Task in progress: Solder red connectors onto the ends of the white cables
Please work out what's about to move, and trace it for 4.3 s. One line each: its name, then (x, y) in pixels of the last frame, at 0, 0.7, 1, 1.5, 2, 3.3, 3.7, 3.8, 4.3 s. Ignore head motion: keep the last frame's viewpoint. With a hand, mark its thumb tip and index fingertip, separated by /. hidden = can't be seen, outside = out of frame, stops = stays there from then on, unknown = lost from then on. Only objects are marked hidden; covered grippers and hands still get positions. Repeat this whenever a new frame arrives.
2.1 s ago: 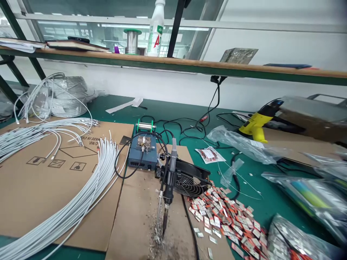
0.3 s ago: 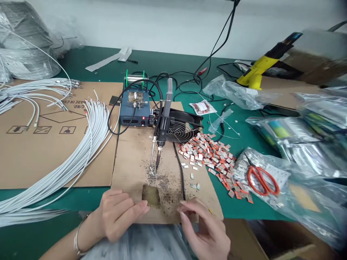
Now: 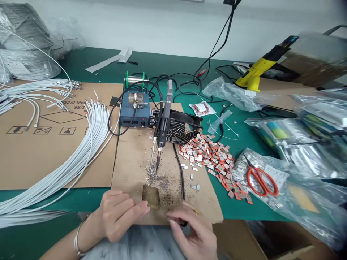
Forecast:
brown cleaning sponge: (151, 196) (163, 195) (170, 183) (167, 184) (165, 186) (159, 194) stops
white cable: hidden hidden hidden hidden hidden (66, 145) (65, 69) (143, 107) outside
left hand: (141, 204)/(145, 203) (153, 218)/(156, 213) (130, 198)/(134, 202) (97, 182)/(98, 186) (89, 183)/(89, 189) (67, 159)/(62, 150) (47, 105)/(97, 87) (126, 123)/(166, 119) outside/(173, 258)
right hand: (172, 216)/(169, 216) (165, 200)/(164, 201) (172, 186)/(170, 183) (169, 187)/(166, 184) (169, 188)/(166, 186) (179, 212)/(176, 200) unknown

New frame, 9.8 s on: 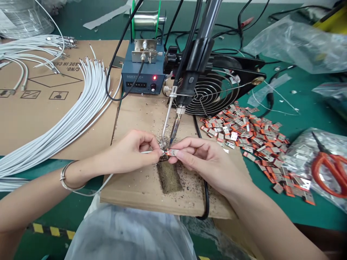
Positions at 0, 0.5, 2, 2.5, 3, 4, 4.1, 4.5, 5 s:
white cable: hidden hidden hidden (13, 109) hidden outside outside (67, 243) (76, 232)
left hand: (160, 155)/(157, 160) (162, 155)/(158, 160) (58, 143)/(51, 135) (5, 122)/(29, 120) unknown

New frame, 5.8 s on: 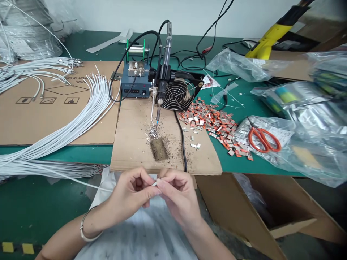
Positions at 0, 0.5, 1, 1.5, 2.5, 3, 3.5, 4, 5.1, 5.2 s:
white cable: (100, 188) (96, 189) (91, 192) (73, 177) (106, 156) (116, 149) (117, 147) stops
left hand: (166, 186)/(148, 190) (162, 191)/(151, 197) (157, 185)/(153, 194) (137, 185)/(136, 193) unknown
right hand: (158, 180)/(161, 190) (158, 188)/(157, 190) (160, 183)/(162, 185) (208, 151)/(205, 150) (187, 120)/(185, 119) (160, 124)/(163, 130) (157, 125)/(159, 130) stops

